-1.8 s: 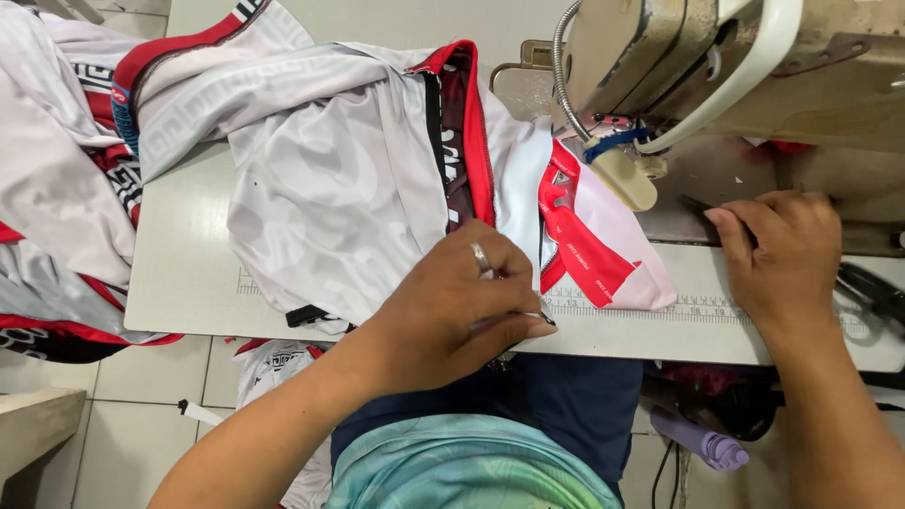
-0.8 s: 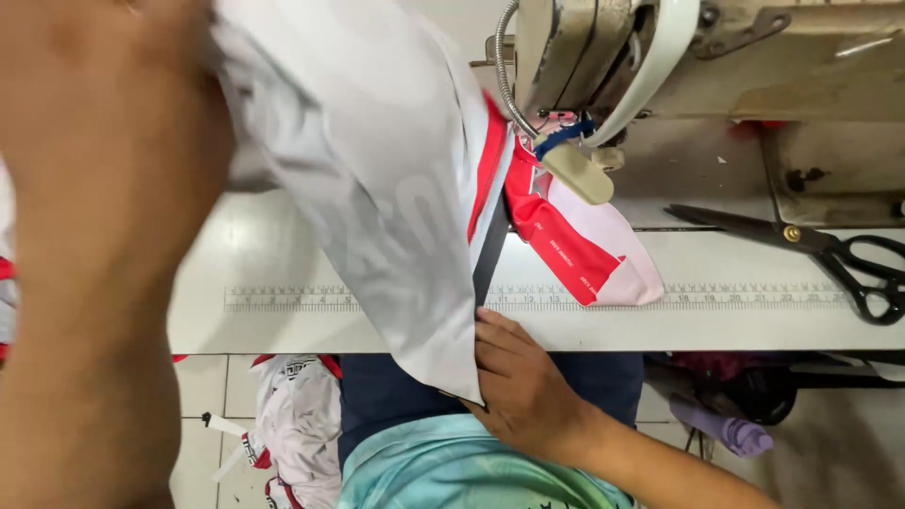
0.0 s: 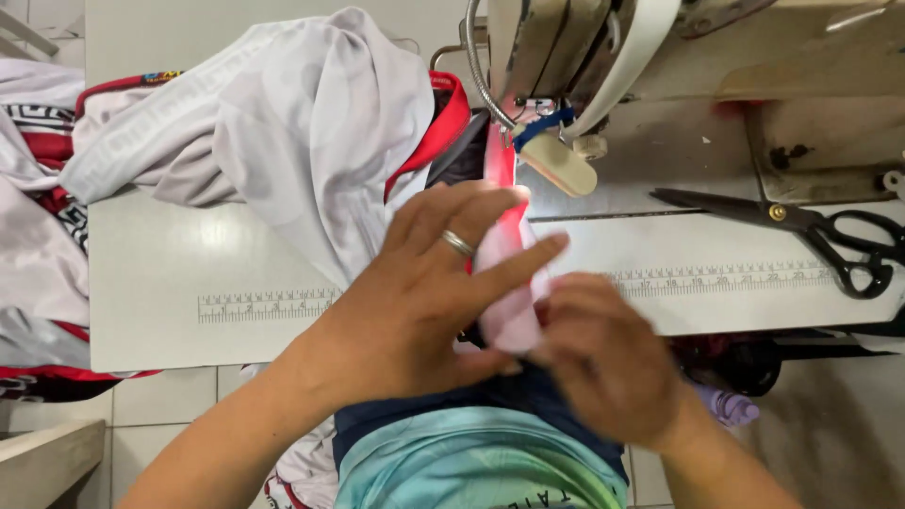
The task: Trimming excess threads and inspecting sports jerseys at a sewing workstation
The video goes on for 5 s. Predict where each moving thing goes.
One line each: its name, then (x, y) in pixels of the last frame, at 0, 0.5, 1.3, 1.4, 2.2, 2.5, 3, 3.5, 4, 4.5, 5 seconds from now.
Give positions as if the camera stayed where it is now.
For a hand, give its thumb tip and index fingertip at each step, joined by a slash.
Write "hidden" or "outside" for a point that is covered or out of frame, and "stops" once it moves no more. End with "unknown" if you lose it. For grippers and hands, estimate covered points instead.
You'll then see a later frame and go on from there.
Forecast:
white jersey with red trim: (339, 156) (343, 159) (333, 150) (333, 152) (315, 175) (330, 176) (338, 168) (339, 167) (327, 169) (347, 184) (359, 178)
left hand: (504, 364)/(531, 264) (457, 387)/(448, 381) (455, 295)/(438, 290) (468, 359)/(451, 355) (474, 302)/(457, 304) (477, 387)/(472, 345) (455, 373)/(381, 336) (465, 374)/(439, 364) (449, 374)/(461, 361) (439, 398)/(433, 400) (461, 386)/(458, 392)
right hand: (556, 338)/(550, 330) (502, 338)/(478, 310) (524, 306)/(530, 304) (550, 356)/(542, 346) (525, 314)/(518, 301) (543, 335)/(537, 328) (478, 322)/(480, 340) (475, 353)/(469, 366) (483, 373)/(465, 385) (501, 249)/(489, 223) (488, 244)/(479, 238)

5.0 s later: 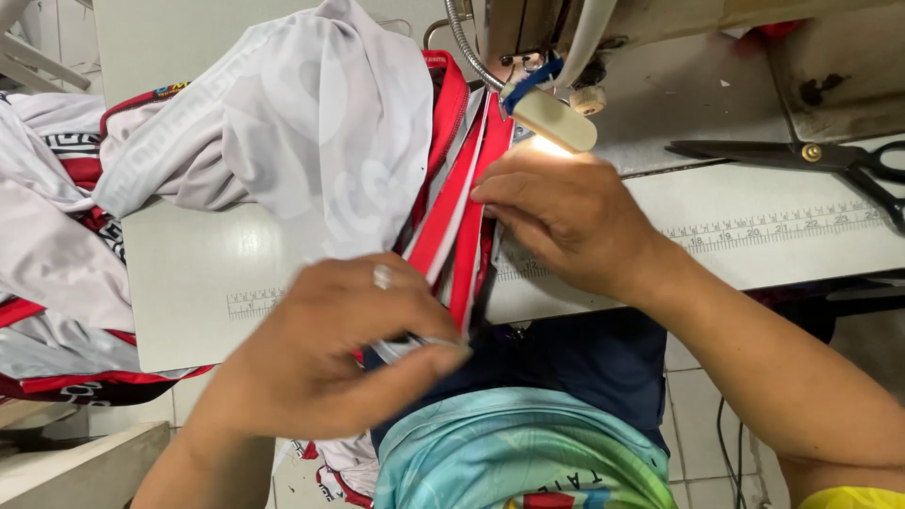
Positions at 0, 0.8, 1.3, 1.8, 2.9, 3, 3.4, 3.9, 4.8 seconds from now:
white jersey with red trim: (339, 148) (313, 141) (316, 123) (281, 93) (326, 129) (321, 123) (305, 113) (328, 207) (349, 193)
left hand: (457, 347)/(457, 355) (511, 224)/(510, 224) (490, 196)/(501, 186) (442, 118)/(438, 127) (486, 232)/(502, 208) (486, 214)/(501, 194) (487, 169)/(498, 140) (537, 358)/(518, 357) (472, 225)/(477, 235)
right hand: (487, 207)/(476, 201) (535, 259)/(531, 255) (514, 225)/(510, 222) (501, 169)/(498, 169) (524, 251)/(510, 244) (530, 233)/(513, 230) (516, 183)/(507, 183) (516, 253)/(502, 230) (551, 259)/(512, 243)

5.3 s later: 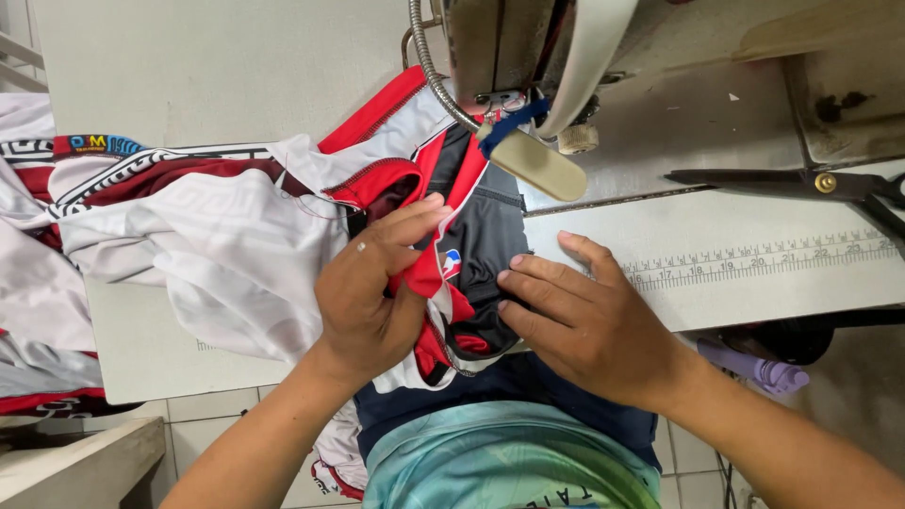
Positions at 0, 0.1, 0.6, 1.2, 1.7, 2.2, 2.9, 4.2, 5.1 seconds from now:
white jersey with red trim: (311, 240) (309, 242) (295, 239) (271, 215) (252, 197) (266, 242) (239, 272) (261, 312) (252, 324)
black tailor's scissors: (826, 184) (826, 184) (826, 184) (826, 184) (826, 184) (826, 184) (826, 184) (593, 362) (587, 375)
left hand: (427, 260)/(426, 268) (447, 280)/(459, 276) (478, 312)/(501, 306) (470, 257)/(498, 236) (453, 218)/(442, 176) (220, 255)/(204, 256) (299, 407)/(278, 370) (416, 437)/(402, 441) (368, 404)/(354, 390)
right hand: (518, 317)/(506, 313) (516, 323)/(502, 317) (520, 323)/(509, 332) (511, 263)/(501, 272) (511, 222)/(497, 240) (521, 277)/(482, 268) (644, 261)/(628, 225) (533, 387)/(564, 368) (528, 394)/(568, 380)

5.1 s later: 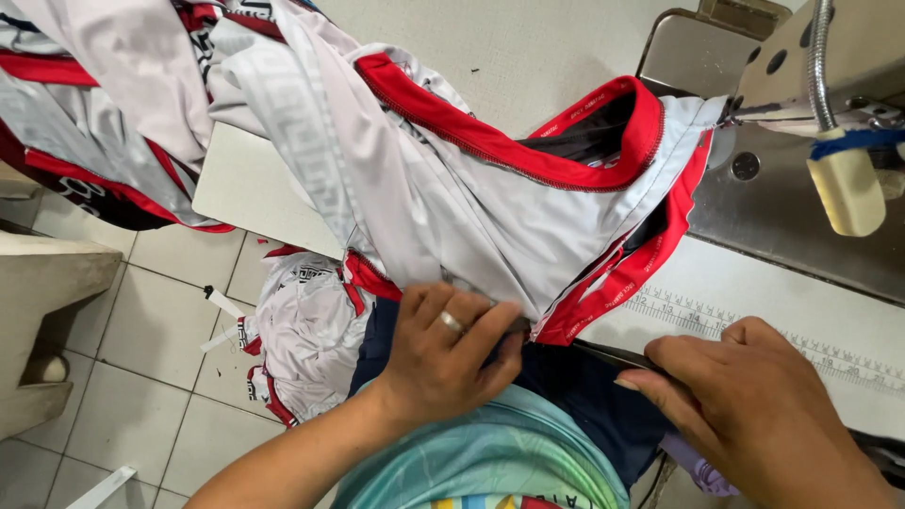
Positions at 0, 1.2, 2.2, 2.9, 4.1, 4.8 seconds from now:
white jersey with red trim: (467, 205) (469, 200) (513, 212) (511, 215) (520, 212) (546, 277)
black tailor's scissors: (735, 396) (637, 301) (802, 428) (795, 417) (874, 374) outside
left hand: (520, 332)/(516, 313) (535, 331)/(523, 337) (620, 351)/(615, 359) (614, 360)/(626, 364) (613, 339)/(617, 320) (386, 256)/(343, 167)
right hand: (628, 390)/(668, 395) (546, 301)/(587, 295) (681, 396)/(712, 411) (662, 390)/(687, 391) (765, 341)/(787, 344) (691, 406)/(680, 393)

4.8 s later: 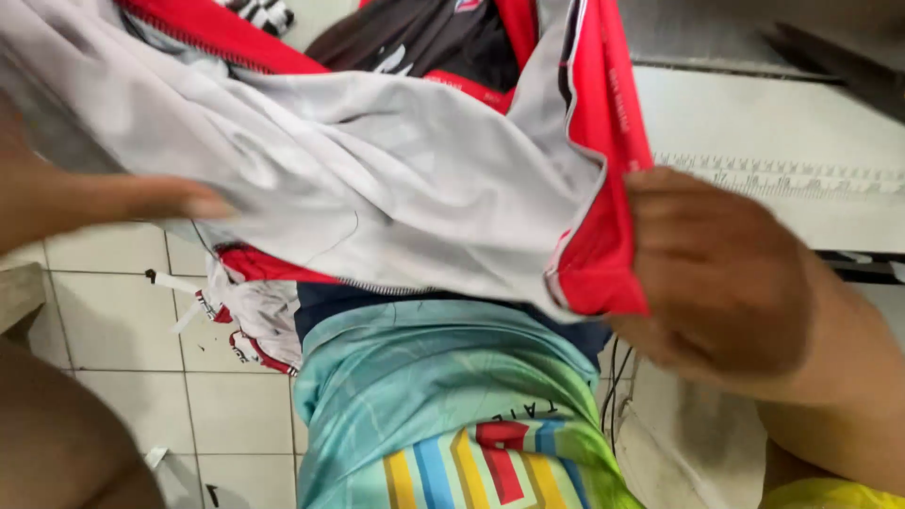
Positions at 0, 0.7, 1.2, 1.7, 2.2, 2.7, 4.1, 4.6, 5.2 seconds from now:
white jersey with red trim: (396, 170) (189, 31) outside outside outside outside outside outside outside
left hand: (201, 196)/(100, 83) (447, 308)/(553, 210) (395, 320)/(348, 318) (424, 341)/(339, 330) (520, 290)/(438, 286) (545, 125)/(568, 98) (506, 155)/(491, 153) (580, 120)/(540, 93) (508, 101)/(550, 65)
right hand: (596, 297)/(586, 280) (523, 289)/(529, 297) (562, 92)/(560, 18) (520, 47)/(507, 33) (562, 197)/(550, 175) (598, 179)/(595, 181) (587, 28)/(565, 11) (560, 191)/(551, 168) (561, 168)/(547, 148)

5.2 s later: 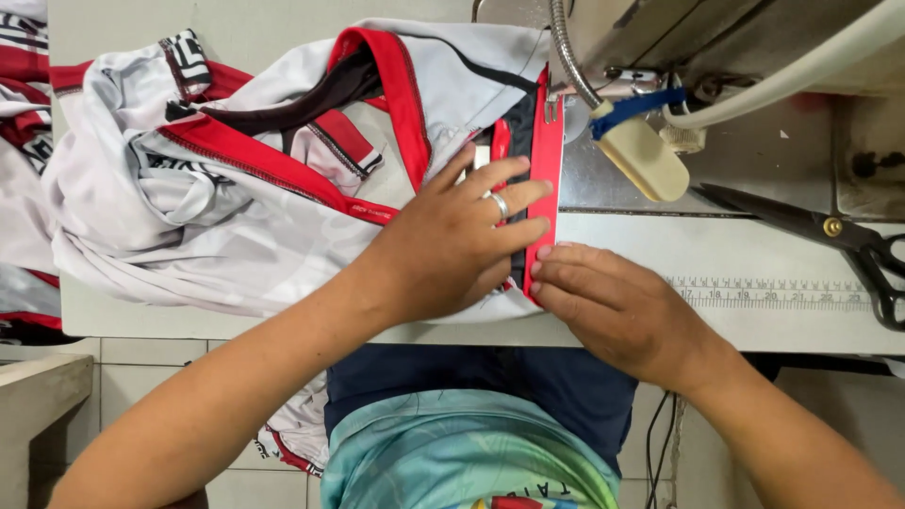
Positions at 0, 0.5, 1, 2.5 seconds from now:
white jersey with red trim: (297, 184) (276, 167) (293, 169) (267, 171)
left hand: (503, 250)/(532, 228) (525, 200)/(544, 167) (528, 219)/(515, 223) (535, 208)/(509, 188)
right hand: (545, 302)/(533, 288) (544, 228)/(541, 224) (564, 199)/(550, 195) (546, 211)/(546, 202)

